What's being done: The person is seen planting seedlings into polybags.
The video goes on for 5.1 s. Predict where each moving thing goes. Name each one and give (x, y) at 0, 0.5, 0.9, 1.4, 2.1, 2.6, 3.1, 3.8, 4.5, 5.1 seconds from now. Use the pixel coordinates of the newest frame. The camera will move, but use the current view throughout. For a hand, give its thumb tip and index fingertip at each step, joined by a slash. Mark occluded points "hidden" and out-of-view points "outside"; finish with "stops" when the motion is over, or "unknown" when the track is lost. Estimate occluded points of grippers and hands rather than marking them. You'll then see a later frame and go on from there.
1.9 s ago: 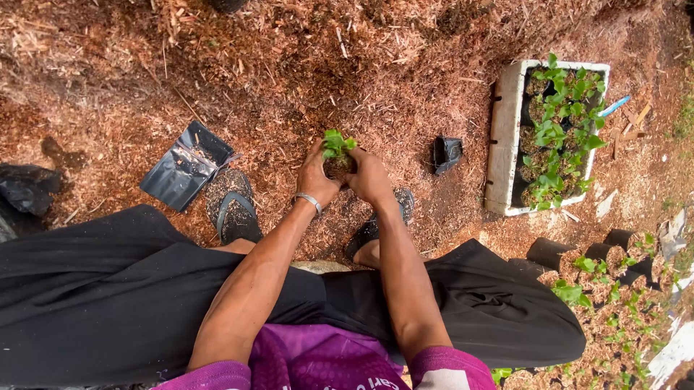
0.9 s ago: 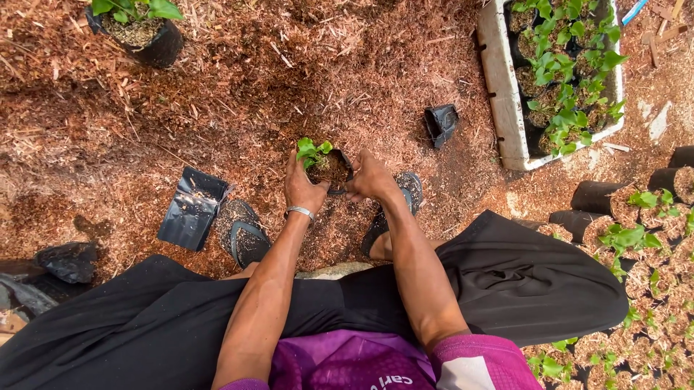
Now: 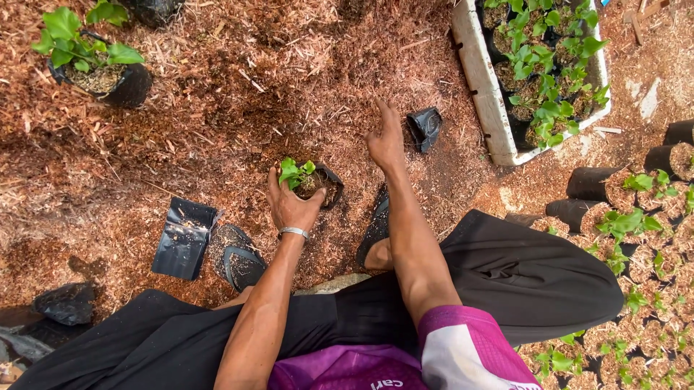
left hand: (321, 192)/(284, 175) (325, 194)/(295, 175) (318, 189)/(299, 172) (318, 192)/(301, 169) (316, 202)/(299, 168) (322, 201)/(309, 184) (316, 197)/(300, 172) (315, 193)/(311, 178) (316, 206)/(312, 174) (313, 206)/(312, 182)
right hand: (370, 135)/(379, 99) (341, 167)/(340, 150) (357, 155)/(359, 132) (330, 175)/(323, 172) (336, 202)/(333, 205) (357, 150)/(370, 130) (353, 159)/(348, 140) (327, 188)/(324, 182) (345, 197)/(341, 201) (349, 178)/(334, 175)

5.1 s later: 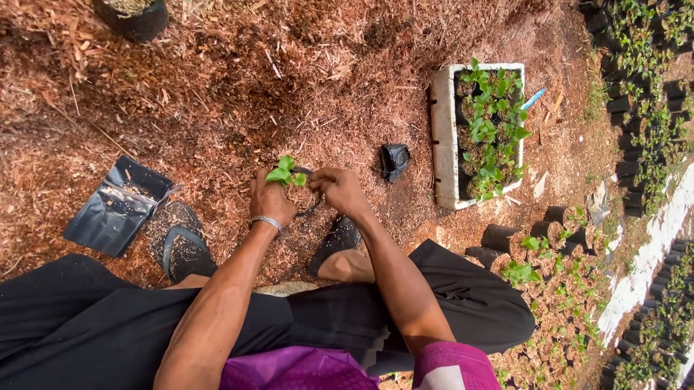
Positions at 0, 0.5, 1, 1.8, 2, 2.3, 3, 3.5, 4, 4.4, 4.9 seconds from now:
black polybag with green seedling: (297, 186) (300, 182) (299, 182) (304, 179) (305, 180) (306, 182) (301, 179) (297, 176) (300, 168) stops
left hand: (281, 208)/(283, 183) (289, 205)/(283, 176) (291, 202)/(284, 169) (302, 197)/(294, 168) (296, 203)/(291, 166) (304, 200)/(296, 168) (301, 197)/(282, 172) (302, 192)/(283, 177) (299, 185)/(282, 166) (302, 179)/(284, 162) (302, 185)/(284, 161)
right hand: (326, 188)/(311, 182) (347, 153)/(340, 139) (332, 178)/(326, 175) (319, 197)/(308, 199) (335, 195)/(319, 198) (323, 186)/(315, 190) (331, 217)/(336, 165) (338, 183)/(339, 175) (341, 200)/(335, 188) (328, 178)/(325, 148) (326, 155)/(316, 149)

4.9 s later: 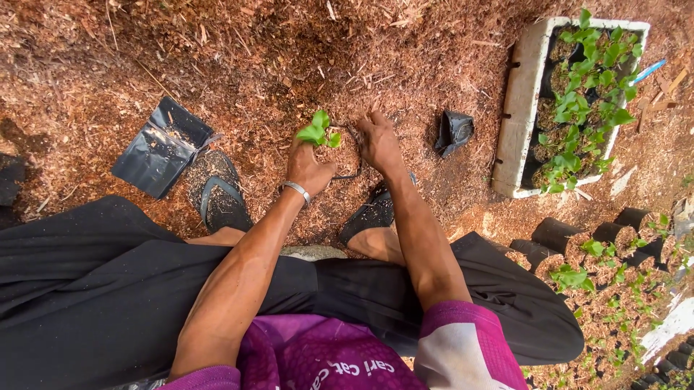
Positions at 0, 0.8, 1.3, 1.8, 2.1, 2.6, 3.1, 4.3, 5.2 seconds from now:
black polybag with green seedling: (335, 146) (333, 150) (334, 156) (334, 150) (338, 147) (337, 149) (347, 156) (347, 148) (341, 148)
left hand: (333, 165)/(319, 136) (338, 165)/(331, 142) (329, 174)/(320, 138) (327, 167)/(321, 136) (327, 167)/(321, 129) (334, 175)/(326, 127) (325, 173)/(335, 158) (326, 167)/(324, 135) (312, 159)/(320, 137)
right hand: (365, 137)/(355, 128) (347, 174)/(346, 177) (374, 129)/(374, 97) (365, 150)/(368, 145) (362, 151)/(352, 146) (369, 148)/(366, 142) (369, 166)/(372, 164) (350, 170)/(355, 138) (327, 166)/(345, 129)

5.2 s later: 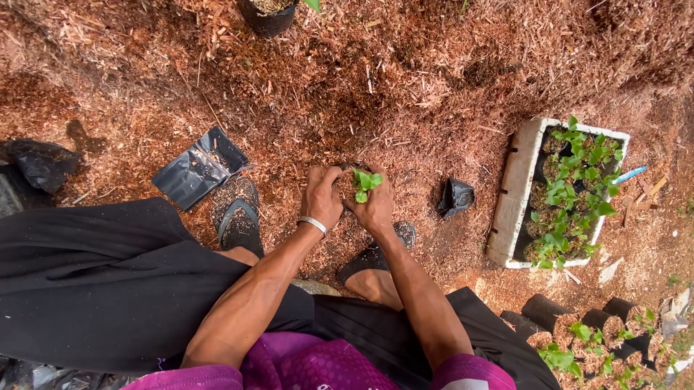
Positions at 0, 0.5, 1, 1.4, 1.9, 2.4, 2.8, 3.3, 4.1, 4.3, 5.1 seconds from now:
left hand: (329, 193)/(339, 174) (334, 194)/(341, 181) (337, 205)/(340, 172) (335, 205)/(343, 179) (330, 206)/(345, 173) (332, 203)/(345, 173) (353, 212)/(353, 170) (361, 200)/(347, 169) (356, 212)/(349, 185) (363, 212)/(352, 191) (357, 205)/(345, 187)
right hand: (342, 201)/(363, 170) (343, 199)/(359, 174) (364, 204)/(364, 181) (364, 204)/(366, 183) (341, 198)/(360, 182) (348, 206)/(370, 180) (360, 208)/(357, 199) (391, 200)/(376, 187) (373, 212)/(366, 164) (365, 225)/(363, 182) (373, 200)/(359, 183)

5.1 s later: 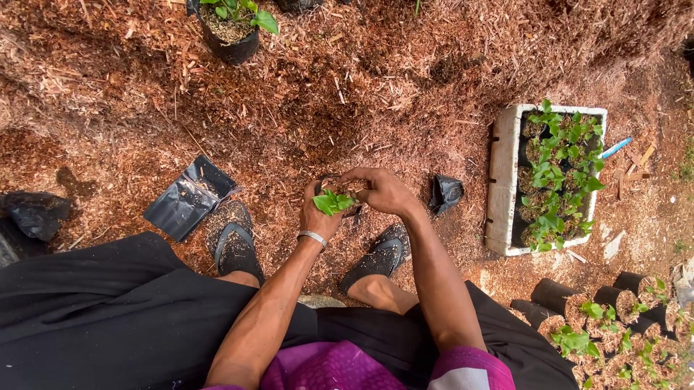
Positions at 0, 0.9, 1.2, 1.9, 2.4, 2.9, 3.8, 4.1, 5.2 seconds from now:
black polybag with green seedling: (336, 198) (335, 196) (330, 196) (327, 191) (333, 194) (333, 193) (332, 190) (326, 185) (335, 198)
left hand: (346, 206)/(332, 191) (344, 207)/(319, 182) (339, 204)/(315, 184) (336, 201)/(319, 186) (345, 207)/(327, 187) (341, 207)/(325, 189) (340, 204)/(326, 183) (335, 198)/(313, 182) (343, 214)/(326, 192)
right hand: (358, 198)/(341, 183) (350, 189)/(338, 180) (370, 172)/(353, 169) (353, 215)/(352, 191) (358, 185)/(347, 168) (355, 176)/(339, 176) (351, 181)/(337, 172) (379, 197)/(390, 183) (349, 197)/(338, 190)

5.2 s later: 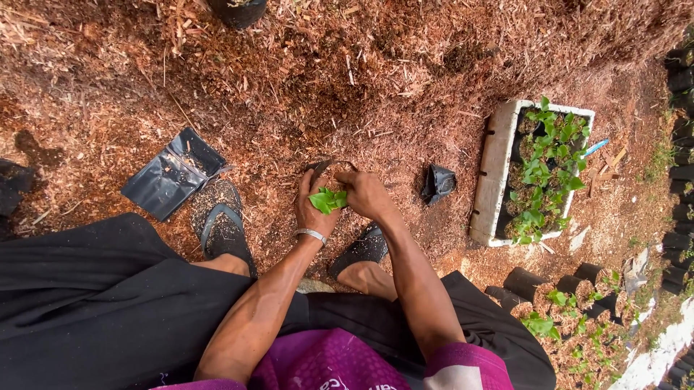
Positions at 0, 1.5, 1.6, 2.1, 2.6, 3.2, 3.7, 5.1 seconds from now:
black polybag with green seedling: (332, 187) (320, 172) (319, 173) (323, 177) (316, 170) (312, 181) (322, 174) (323, 172)
left hand: (339, 204)/(323, 180) (328, 188)/(306, 166) (331, 190)/(305, 167) (328, 200)/(312, 173) (317, 191)/(316, 165) (302, 187)/(289, 166) (324, 197)/(299, 169) (313, 187)/(302, 159)
right hand: (349, 188)/(337, 179) (356, 171)/(355, 166) (349, 174)/(344, 163) (349, 169)/(336, 166) (337, 179)/(335, 150) (345, 194)/(346, 184) (343, 181)/(332, 163) (329, 190)/(335, 162)

